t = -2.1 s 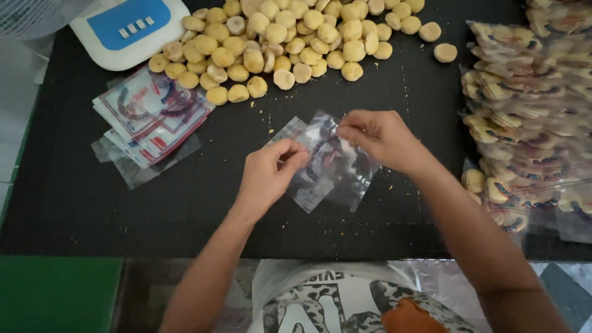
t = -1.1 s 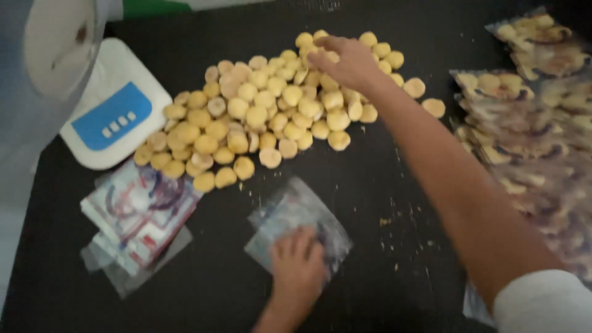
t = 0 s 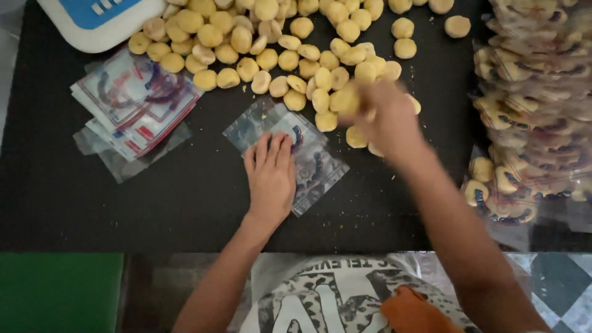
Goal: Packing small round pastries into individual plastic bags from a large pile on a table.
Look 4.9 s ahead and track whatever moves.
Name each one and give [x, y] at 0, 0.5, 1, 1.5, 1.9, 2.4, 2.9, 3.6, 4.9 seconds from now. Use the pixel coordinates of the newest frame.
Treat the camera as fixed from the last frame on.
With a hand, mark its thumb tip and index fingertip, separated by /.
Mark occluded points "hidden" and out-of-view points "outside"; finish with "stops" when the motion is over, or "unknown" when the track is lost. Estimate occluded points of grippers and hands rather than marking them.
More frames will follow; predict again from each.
printed plastic bag: [298, 159] [295, 158] [295, 160] [286, 160] [293, 162] [286, 159] [278, 162] [261, 154] [260, 156]
round yellow pastry: [344, 101] hidden hidden hidden hidden hidden hidden hidden [234, 151]
round yellow pastry: [326, 120] [326, 120] [326, 128] [334, 152] [307, 162] [302, 166] hidden hidden [252, 138]
round yellow pastry: hidden [386, 145] [386, 145] [386, 145] [360, 142] [322, 174] [311, 161] [286, 149] [271, 131]
left hand: [294, 149]/[290, 131] [303, 164]/[300, 137] [289, 166]/[297, 144] [292, 161]/[294, 141] [312, 167]/[301, 144] [306, 163]/[305, 151] [299, 162]/[300, 150] [284, 169]/[288, 150] [248, 190]/[244, 161]
right hand: [338, 121]/[353, 104] [307, 169]/[308, 158] [332, 145]/[323, 116] [326, 165]/[338, 148] [358, 165]/[353, 146] [324, 171]/[329, 151] [317, 165]/[316, 151] [293, 158]/[296, 153] [299, 176]/[282, 143]

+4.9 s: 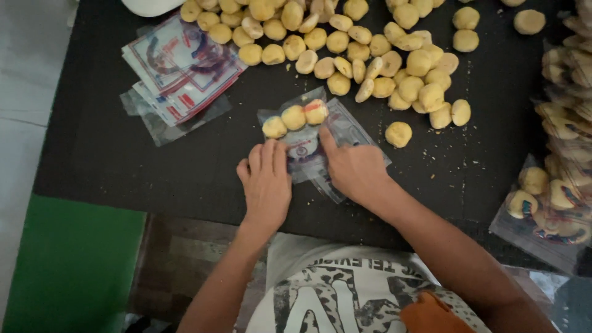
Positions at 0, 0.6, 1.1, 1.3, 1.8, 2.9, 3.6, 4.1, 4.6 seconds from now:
printed plastic bag: [298, 137] [324, 141] [316, 137] [311, 135] [314, 136] [308, 137] [309, 138] [298, 136] [300, 130]
round yellow pastry: [274, 128] [291, 133] [282, 134] [278, 134] [280, 135] [272, 132] [274, 133] [263, 134] [276, 118]
round yellow pastry: [293, 117] [310, 119] [296, 116] [293, 116] [297, 118] [290, 117] [291, 119] [281, 120] [298, 112]
round yellow pastry: [315, 112] [329, 109] [312, 101] [309, 101] [314, 104] [308, 106] [309, 107] [300, 109] [320, 110]
round yellow pastry: [399, 134] [400, 133] hidden hidden hidden hidden hidden hidden [281, 140]
round yellow pastry: [364, 91] [364, 91] [364, 91] [363, 91] [334, 143] hidden hidden hidden [302, 135]
round yellow pastry: [383, 87] [383, 87] [383, 87] [383, 87] [383, 87] [348, 150] [340, 148] [323, 137] [323, 132]
left hand: [282, 169]/[283, 139] [333, 162]/[342, 133] [336, 146]/[333, 125] [326, 152]/[331, 129] [329, 145]/[326, 123] [331, 146]/[334, 136] [328, 145]/[333, 135] [319, 153]/[325, 138] [284, 161]/[290, 153]
right hand: [334, 162]/[322, 126] [393, 144]/[397, 118] [372, 134]/[366, 121] [368, 90]/[366, 83] [339, 148]/[347, 149] [352, 162]/[356, 153] [344, 155]/[349, 141] [328, 149]/[336, 139] [330, 148]/[328, 145]

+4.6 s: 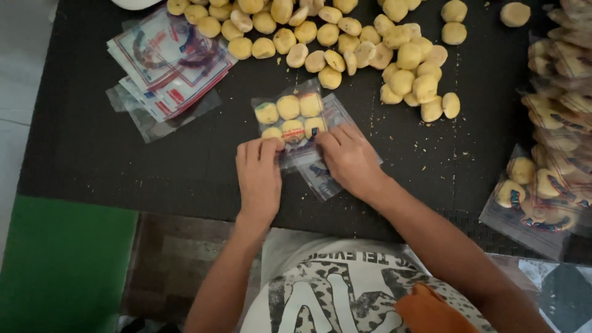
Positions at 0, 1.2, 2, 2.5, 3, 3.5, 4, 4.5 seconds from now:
printed plastic bag: [328, 150] [328, 150] [328, 150] [340, 140] [346, 116] [343, 104] [343, 142] [352, 129]
round yellow pastry: hidden hidden [427, 87] [427, 87] [427, 87] [427, 89] [426, 91] [371, 140]
left hand: [276, 157]/[282, 148] [212, 99]/[197, 85] [301, 126]/[291, 107] [340, 145]/[326, 141] [347, 147]/[344, 152] [310, 105]/[314, 109] [344, 155]/[352, 141] [359, 149]/[361, 126]
right hand: [321, 143]/[319, 140] [502, 3]/[487, 16] [409, 218]/[409, 209] [367, 144]/[374, 145] [369, 132]/[365, 137] [389, 109]/[396, 96] [416, 104]/[434, 80] [363, 158]/[383, 141]

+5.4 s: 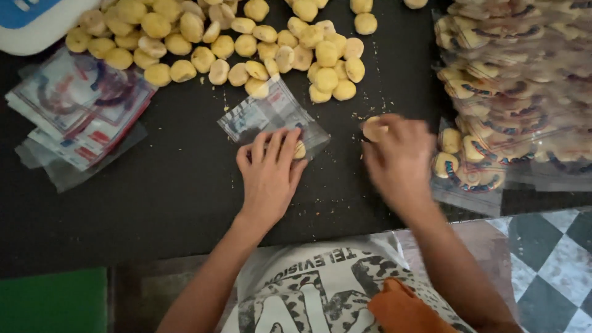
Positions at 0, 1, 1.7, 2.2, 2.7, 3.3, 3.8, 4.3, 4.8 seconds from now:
printed plastic bag: [274, 125] [256, 131] [239, 130] [225, 136] [236, 134] stops
round yellow pastry: hidden hidden [227, 144] [198, 136] [210, 143] stops
round yellow pastry: [297, 149] hidden [245, 132] [215, 123] [221, 125] stops
round yellow pastry: [374, 129] [289, 133] [270, 125] [235, 109] [236, 106] [237, 108] stops
round yellow pastry: [320, 93] [320, 93] [320, 93] [320, 93] [319, 97] [317, 93] [321, 98] [267, 145] hidden
round yellow pastry: [344, 90] [344, 90] [344, 90] [344, 90] [344, 90] [344, 90] [344, 90] [344, 90] [299, 156]
left hand: [307, 159]/[299, 130] [273, 158]/[279, 132] [245, 160]/[248, 152] [230, 164]/[230, 138] [265, 152]/[261, 130] [271, 154]/[264, 132] [258, 155]/[261, 138] [266, 150]/[259, 128] [273, 147]/[264, 136]
right hand: [361, 143]/[359, 131] [297, 146]/[297, 139] [289, 150]/[282, 141] [276, 144]/[255, 106] [313, 115]/[321, 95] [313, 108]/[322, 82] [315, 115]/[325, 97] [290, 156]/[289, 142] [286, 173]/[299, 145]

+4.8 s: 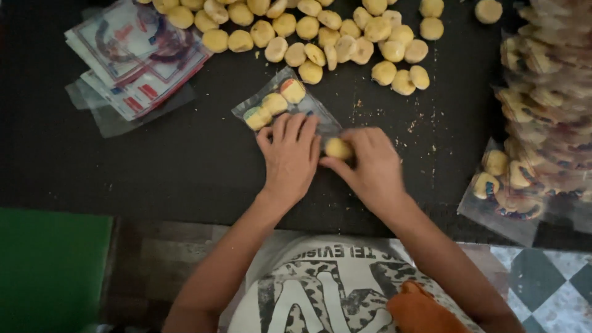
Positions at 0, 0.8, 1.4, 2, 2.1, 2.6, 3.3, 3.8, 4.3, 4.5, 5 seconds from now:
printed plastic bag: [287, 116] [278, 117] [279, 110] [355, 115] [422, 79] outside outside hidden hidden hidden hidden
printed plastic bag: hidden hidden hidden hidden hidden [168, 52] [164, 40] [163, 49] [289, 106] [305, 111] [250, 93]
plain clear plastic bag: hidden hidden hidden hidden hidden hidden hidden hidden [284, 105] [286, 112] [265, 103]
round yellow pastry: [257, 117] [250, 111] [255, 93] hidden hidden hidden hidden hidden hidden hidden hidden
round yellow pastry: [274, 104] [269, 99] [278, 87] hidden hidden hidden hidden hidden hidden hidden hidden
round yellow pastry: [339, 148] [303, 116] [303, 107] hidden hidden hidden hidden hidden hidden hidden hidden
left hand: [322, 133]/[316, 120] [293, 152]/[294, 125] [260, 134]/[271, 125] [229, 84]/[236, 84] [188, 66]/[191, 51] [173, 86]/[162, 65] [180, 80]/[176, 83] [189, 83]/[179, 86] [322, 131]/[306, 133] [296, 118]/[285, 123] [248, 91]/[235, 99]
right hand: [326, 161]/[345, 136] [311, 130]/[320, 131] [309, 133]/[305, 123] [391, 110]/[371, 114] [456, 61]/[433, 53] outside outside [477, 7]/outside [320, 117]/[319, 120] [323, 118]/[322, 122] [302, 99]/[305, 97]

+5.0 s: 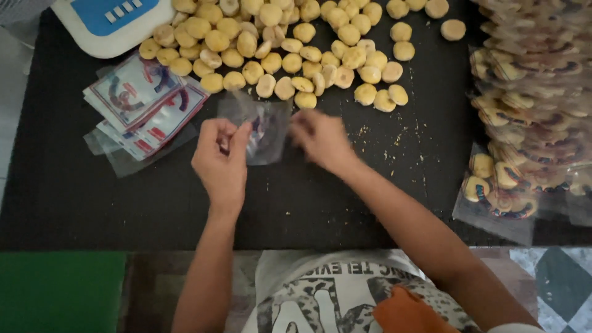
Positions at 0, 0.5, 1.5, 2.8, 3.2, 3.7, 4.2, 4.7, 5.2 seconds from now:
printed plastic bag: [248, 125] [225, 107] [287, 109] [328, 133] [342, 135] [330, 139] [340, 127] [352, 125] [337, 125]
round yellow pastry: [305, 100] [304, 96] hidden [274, 125] stops
round yellow pastry: [365, 94] [365, 94] [365, 94] [365, 94] [365, 94] [377, 118] [389, 144] [365, 158] hidden
round yellow pastry: [385, 101] [385, 101] [385, 101] [385, 101] [385, 101] [396, 90] [387, 124] [378, 156] [353, 149]
left hand: [246, 123]/[235, 131] [227, 118]/[220, 128] [307, 128]/[307, 133] [327, 151]/[339, 148] [341, 169]/[344, 144] [323, 169]/[334, 145] [356, 147]/[353, 127] [372, 152]/[374, 126] [360, 153]/[364, 124]
right hand: [296, 125]/[299, 122] [297, 109]/[307, 93] [344, 121]/[331, 104] [332, 149]/[327, 140] [340, 151]/[348, 159] [361, 120]/[368, 97] [383, 149]/[392, 126] [373, 164]/[388, 149] [400, 119]/[392, 109]

